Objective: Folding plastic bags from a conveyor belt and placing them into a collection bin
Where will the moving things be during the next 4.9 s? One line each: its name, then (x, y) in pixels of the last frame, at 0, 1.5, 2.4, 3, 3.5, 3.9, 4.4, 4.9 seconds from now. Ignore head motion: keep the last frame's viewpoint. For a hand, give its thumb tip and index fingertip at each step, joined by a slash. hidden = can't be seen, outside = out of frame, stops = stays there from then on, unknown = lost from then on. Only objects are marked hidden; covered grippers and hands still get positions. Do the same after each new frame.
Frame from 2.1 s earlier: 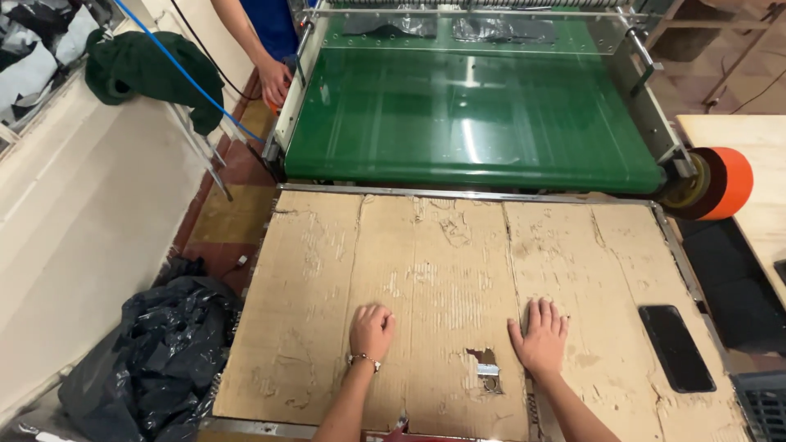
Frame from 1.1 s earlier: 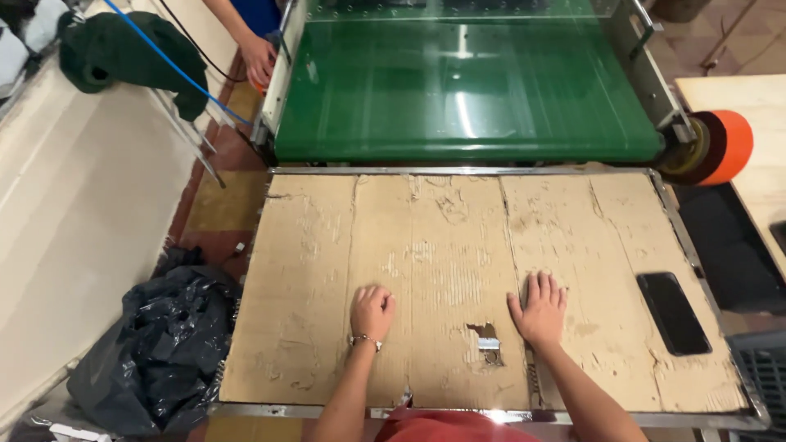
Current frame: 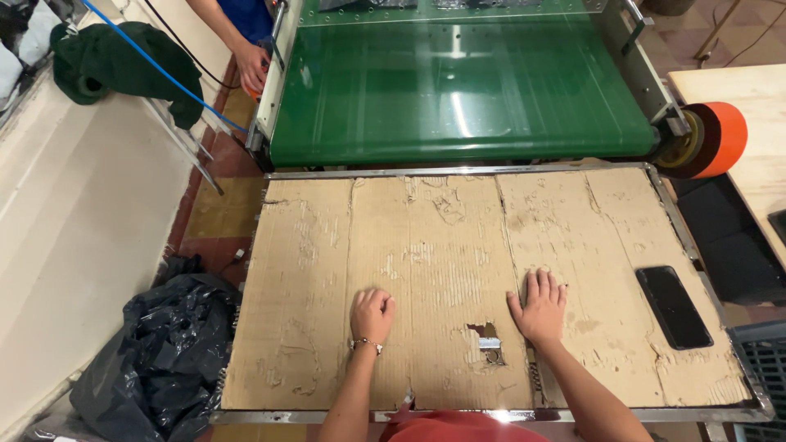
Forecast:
right hand: (507, 292)/(529, 272) (508, 294)/(530, 272) (508, 294)/(531, 272) (508, 294)/(531, 272) (507, 294)/(530, 273) (507, 294)/(531, 273) (517, 296)/(536, 275) (605, 285)/(635, 282)

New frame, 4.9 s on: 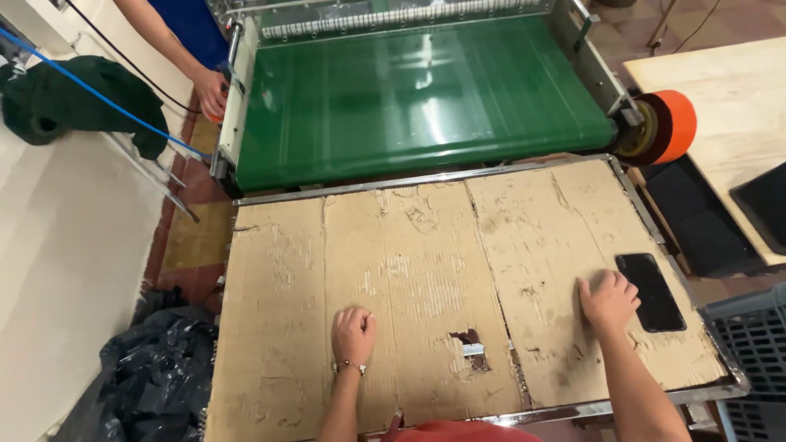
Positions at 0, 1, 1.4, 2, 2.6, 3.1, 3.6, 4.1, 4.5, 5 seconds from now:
stack of black plastic bags: hidden (324, 65) (324, 65) (330, 222) (336, 264) (334, 265) (353, 261) (338, 349) (355, 270) (352, 268)
left hand: (369, 316)/(368, 323) (353, 199)/(357, 207) (322, 196)/(341, 195) (341, 342)/(333, 338) (392, 411)/(364, 367) (434, 417)/(430, 398) (293, 366)/(291, 376) outside/(229, 421) (286, 282)/(275, 286) (284, 334)/(271, 338)
right hand: (580, 278)/(609, 271) (495, 195)/(488, 197) (504, 168)/(490, 174) (486, 331)/(456, 351) (407, 286)/(420, 287) (386, 318)/(389, 306) (428, 311)/(426, 285) (512, 342)/(505, 330) (408, 224)/(414, 220) (410, 255)/(423, 242)

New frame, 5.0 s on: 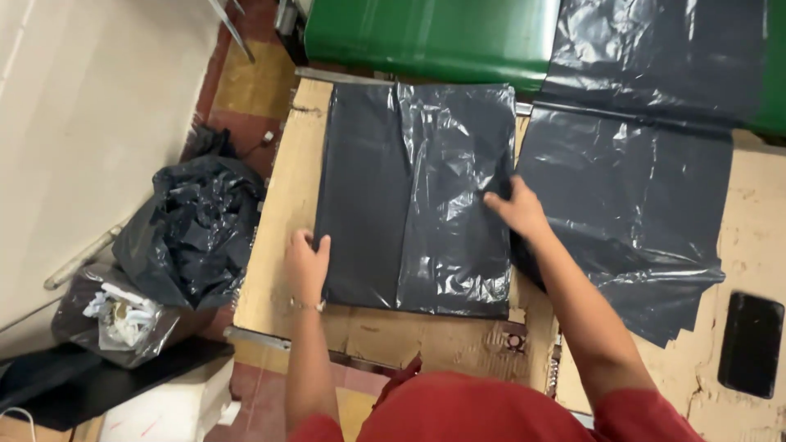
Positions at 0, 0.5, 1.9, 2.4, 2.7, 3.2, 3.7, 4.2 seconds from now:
stack of black plastic bags: (418, 199) (416, 204) (407, 255) (396, 263) (400, 262) (403, 273) (428, 284) (367, 282)
stack of black plastic bags: (632, 153) (632, 153) (632, 153) (632, 153) (632, 153) (632, 153) (632, 153) (629, 201)
left hand: (325, 238)/(310, 237) (319, 289)/(314, 292) (315, 205)/(338, 212) (413, 236)/(406, 206) (392, 259)/(368, 220) (363, 340)/(349, 337) (373, 258)/(364, 259) (414, 246)/(411, 239)
right hand: (486, 197)/(505, 184) (494, 296)/(510, 277) (488, 298)/(478, 292) (403, 250)/(411, 219) (425, 253)/(444, 217) (364, 339)/(369, 300) (450, 319)/(438, 315) (693, 314)/(702, 312)

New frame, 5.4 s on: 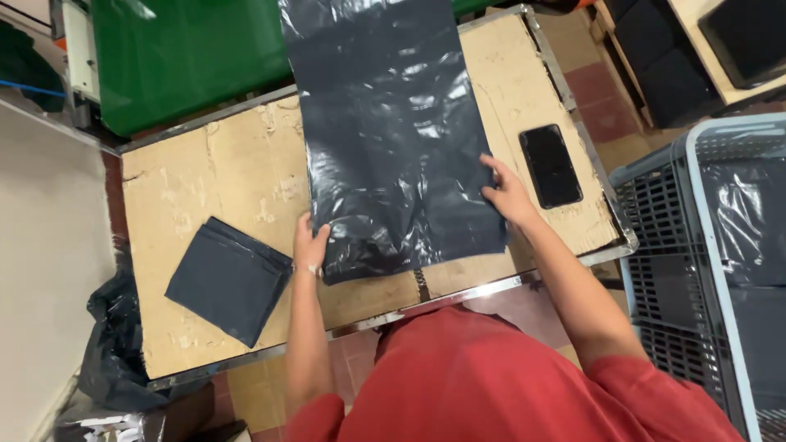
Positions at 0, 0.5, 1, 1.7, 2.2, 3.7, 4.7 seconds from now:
stack of black plastic bags: (395, 138) (413, 236) (408, 172) (404, 167) (416, 195) (464, 205) (363, 231)
left hand: (328, 226)/(314, 212) (239, 321)/(250, 302) (313, 145)/(304, 150) (407, 166)/(396, 143) (301, 154)/(333, 145) (402, 187)/(405, 194) (239, 277)/(222, 279)
right hand: (484, 189)/(483, 158) (570, 236)/(560, 222) (449, 103)/(457, 104) (427, 90)/(448, 81) (457, 133)/(455, 123) (494, 240)/(480, 238) (356, 247)/(359, 232)

